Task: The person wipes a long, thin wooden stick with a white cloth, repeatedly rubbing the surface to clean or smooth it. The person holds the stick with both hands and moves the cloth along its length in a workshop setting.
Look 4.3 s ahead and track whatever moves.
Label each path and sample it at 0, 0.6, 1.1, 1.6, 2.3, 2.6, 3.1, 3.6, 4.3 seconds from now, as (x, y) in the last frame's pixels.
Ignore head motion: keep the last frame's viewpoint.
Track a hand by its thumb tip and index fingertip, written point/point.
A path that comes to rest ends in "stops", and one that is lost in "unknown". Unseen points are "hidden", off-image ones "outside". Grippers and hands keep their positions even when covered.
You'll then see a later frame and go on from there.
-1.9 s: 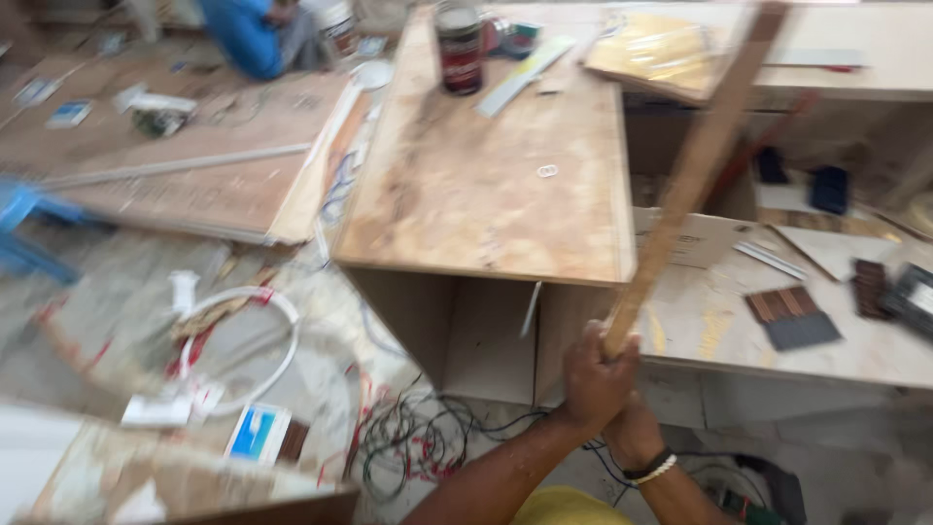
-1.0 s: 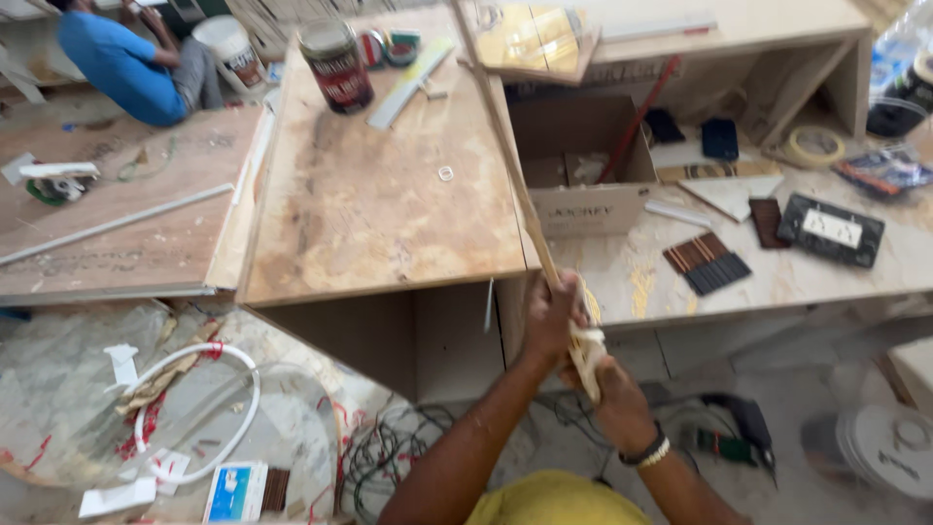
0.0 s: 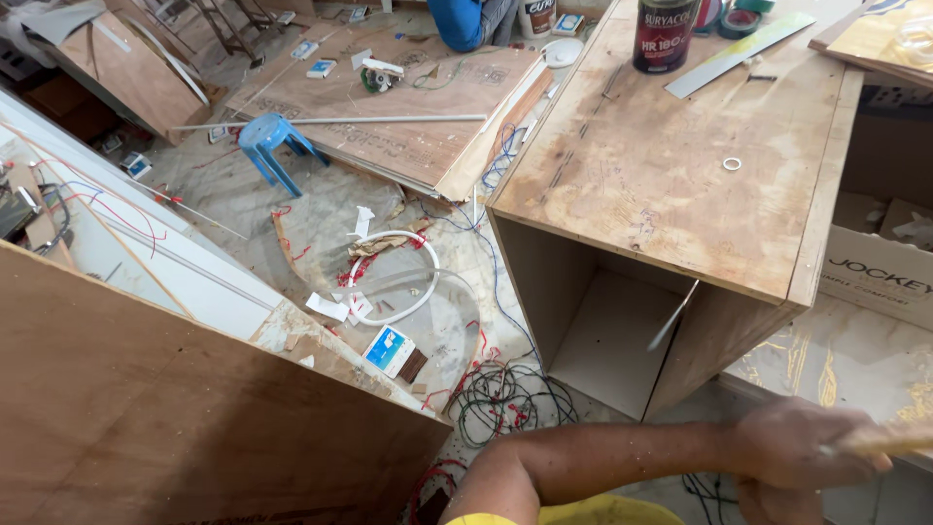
long thin wooden stick: (882, 439) (894, 204) (736, 221) (874, 238) (772, 246) (792, 253) (820, 258) (647, 210) (665, 223)
white cloth: hidden (830, 423) (797, 419) (768, 460) (789, 417) (787, 417) (796, 454) (761, 422) (721, 456)
left hand: (869, 471)/(868, 451) (863, 365)/(854, 373) (781, 300)/(789, 336) (843, 367)/(819, 400) (799, 291)/(800, 320) (832, 310)/(814, 318) (824, 310)/(808, 351) (727, 316)/(730, 345) (731, 380)/(710, 406)
right hand: (764, 441)/(756, 411) (791, 434)/(775, 423) (801, 427)/(805, 411) (785, 441)/(757, 433) (775, 428)/(805, 394) (777, 427)/(806, 430) (850, 431)/(818, 434) (765, 440)/(780, 415) (722, 454)/(721, 435)

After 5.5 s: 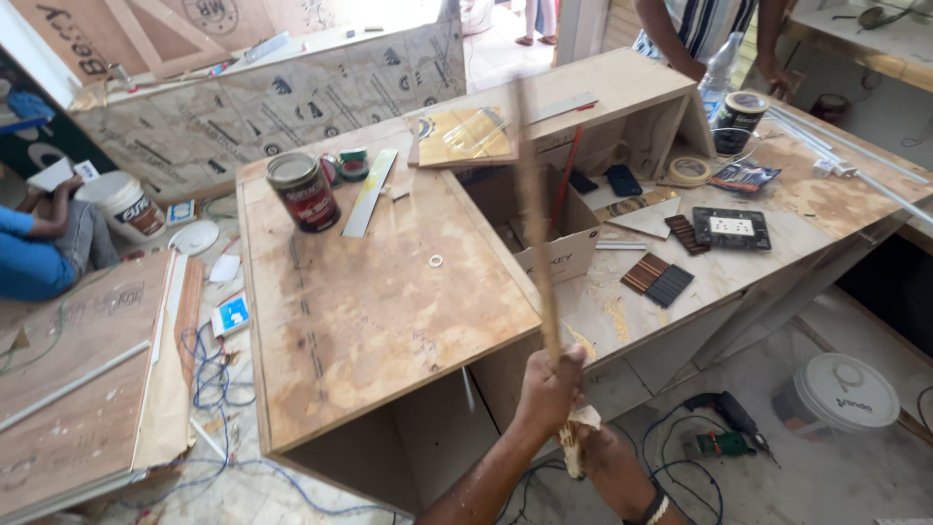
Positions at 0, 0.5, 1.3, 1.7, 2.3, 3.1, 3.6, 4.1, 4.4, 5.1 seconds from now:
long thin wooden stick: (542, 270) (622, 291) (698, 295) (691, 357) (703, 308) (719, 304) (688, 291) (885, 277) outside (829, 233)
white cloth: (582, 421) (661, 412) (730, 449) (706, 449) (758, 453) (762, 447) (748, 427) (796, 409) (825, 398) (893, 374)
left hand: (577, 345)/(574, 379) (683, 369)/(675, 382) (755, 385)/(750, 394) (740, 400)/(716, 402) (767, 373)/(775, 397) (747, 353)/(742, 376) (698, 331)/(722, 363) (858, 348)/(845, 355) outside (888, 297)/(872, 306)
right hand: (581, 429)/(566, 429) (662, 422)/(637, 420) (732, 453)/(712, 455) (706, 468)/(694, 456) (756, 465)/(755, 444) (766, 451)/(777, 449) (761, 418)/(757, 443) (805, 420)/(800, 407) outside (896, 384)/(891, 370)

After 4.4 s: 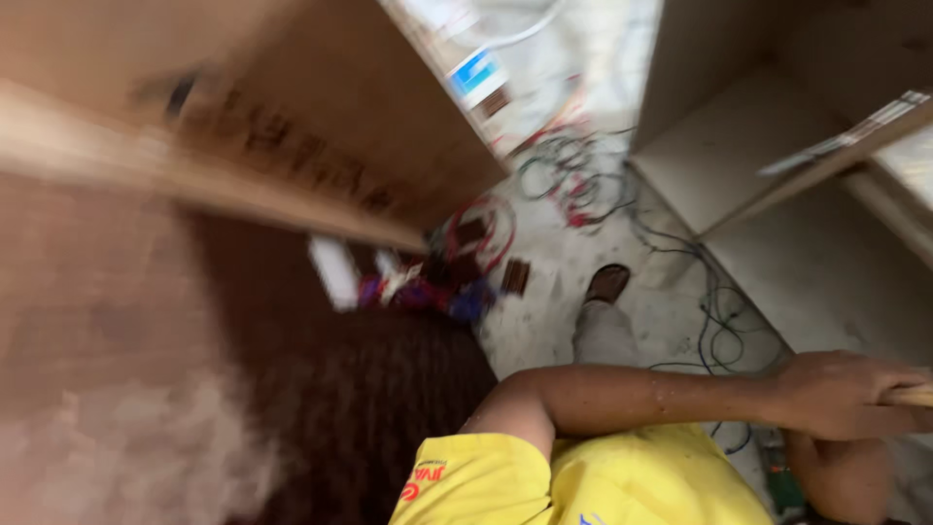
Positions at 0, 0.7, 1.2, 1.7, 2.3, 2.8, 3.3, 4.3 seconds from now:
long thin wooden stick: (907, 395) (530, 293) (592, 352) (613, 354) (513, 351) (431, 425) (320, 445) (224, 417)
white cloth: (510, 470) (581, 445) (698, 471) (705, 480) (654, 459) (547, 511) (466, 496) (389, 388)
left hand: (914, 416)/(919, 403) (572, 367)/(568, 373) (656, 409)/(640, 401) (655, 405)/(653, 408) (596, 426)/(611, 423) (456, 474)/(489, 460) (357, 494)/(395, 478) (305, 439)/(330, 417)
right hand: (788, 410)/(816, 383) (579, 457)/(583, 440) (697, 489)/(696, 459) (717, 505)/(705, 471) (658, 467)/(624, 448) (565, 513)/(525, 499) (456, 504)/(435, 497) (363, 396)/(365, 400)

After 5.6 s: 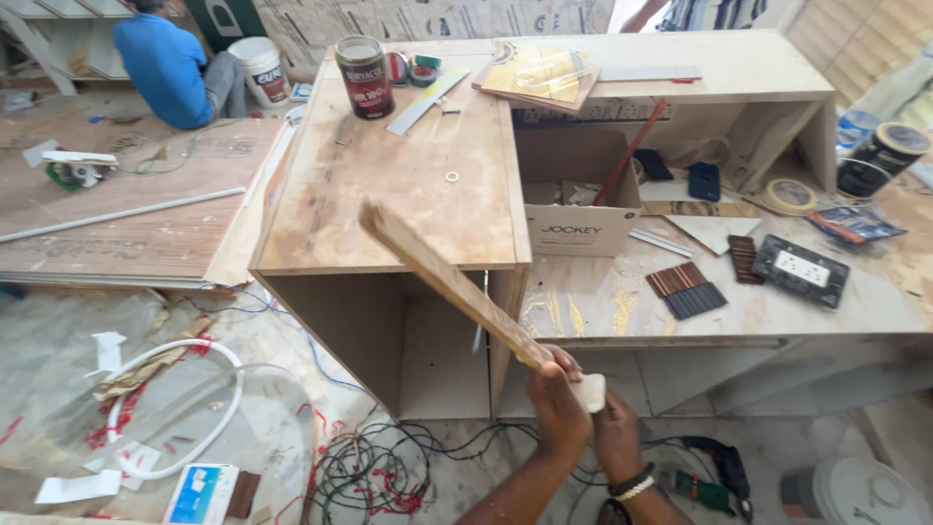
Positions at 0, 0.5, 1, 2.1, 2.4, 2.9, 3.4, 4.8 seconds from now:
long thin wooden stick: (474, 303) (685, 261) (738, 254) (663, 286) (754, 318) (642, 283) (631, 257) (753, 280)
white cloth: (588, 392) (611, 408) (633, 423) (649, 416) (659, 452) (631, 414) (630, 412) hidden
left hand: (552, 368)/(569, 371) (655, 355)/(636, 362) (721, 324)/(706, 351) (690, 368)/(678, 377) (722, 386)/(704, 397) (640, 321)/(652, 356) (638, 363)/(636, 369) (673, 361)/(652, 369)
right hand: (594, 400)/(583, 389) (583, 404)/(579, 396) (643, 397)/(619, 403) (638, 416)/(627, 406) (625, 436)/(623, 431) (641, 421)/(623, 424) (622, 418)/(605, 414) (589, 404)/(573, 401)

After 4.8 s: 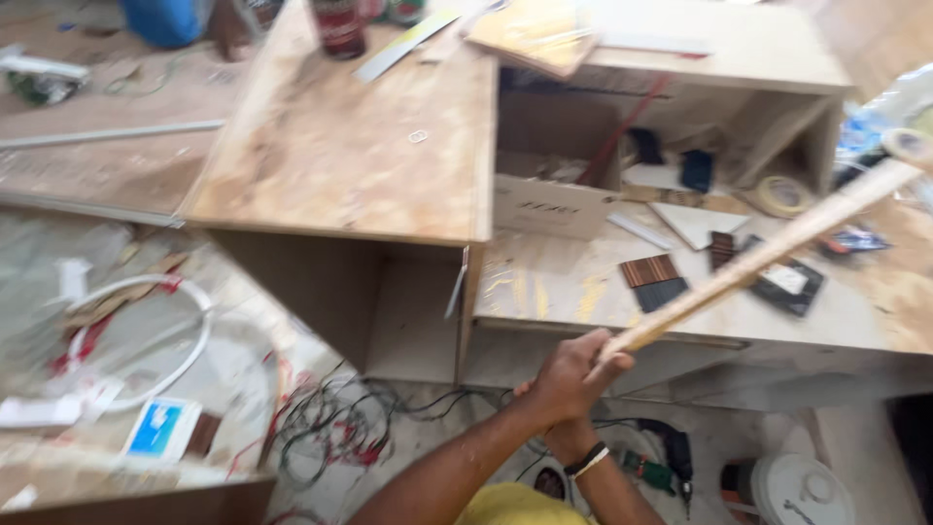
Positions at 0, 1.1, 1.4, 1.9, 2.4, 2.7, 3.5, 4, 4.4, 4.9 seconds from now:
long thin wooden stick: (725, 280) (642, 339) (758, 403) (593, 253) (589, 256) (591, 273) (659, 222) (508, 216) (430, 251) (519, 230)
white cloth: hidden hidden hidden (592, 395) (601, 395) (607, 394) (585, 395) (555, 360) (536, 348) (553, 369)
left hand: (627, 356)/(608, 359) (614, 387)/(606, 393) (638, 434)/(624, 426) (620, 337)/(609, 355) (614, 348)/(609, 345) (623, 367)/(618, 370) (630, 354)/(613, 374) (550, 309)/(555, 325) (485, 278)/(498, 301) (549, 300)/(544, 324)
right hand: (548, 383)/(533, 378) (568, 405)/(559, 401) (604, 407)/(573, 402) (607, 397)/(583, 388) (603, 411)/(584, 399) (597, 404)/(588, 391) (585, 379)/(575, 376) (559, 372)/(558, 349) (543, 348)/(535, 328) (563, 353)/(545, 358)

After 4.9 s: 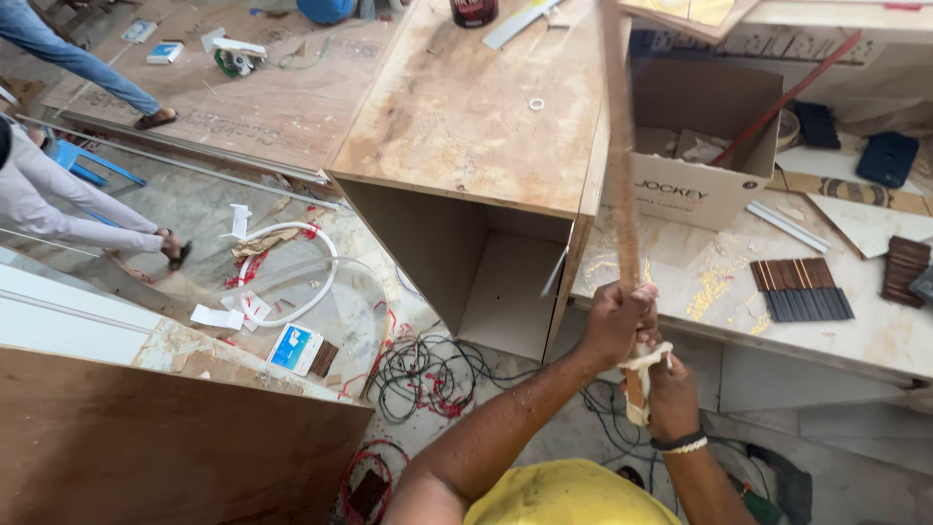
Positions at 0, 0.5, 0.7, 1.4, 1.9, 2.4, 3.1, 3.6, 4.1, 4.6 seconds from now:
long thin wooden stick: (625, 211) (645, 203) (646, 213) (652, 202) (629, 244) (677, 309) (867, 520) (627, 362) (576, 371) (696, 426)
white cloth: (643, 365) (682, 348) (678, 333) (668, 322) (640, 362) (668, 408) (654, 432) (647, 446) (736, 431) (715, 427)
left hand: (650, 288)/(641, 312) (675, 267)/(676, 279) (664, 264)/(672, 259) (674, 216)/(670, 247) (650, 278)/(643, 304) (698, 327)/(692, 355) outside (684, 436)/(670, 457) (651, 380)/(657, 408) (712, 440)/(682, 407)
right hand: (657, 350)/(636, 352) (681, 360)/(709, 324) (670, 345)/(688, 307) (664, 316)/(662, 320) (661, 335)/(646, 342) (701, 387)/(674, 389) (746, 513)/(740, 516) (698, 423)/(679, 434) (778, 484)/(737, 469) (705, 431)/(706, 429)

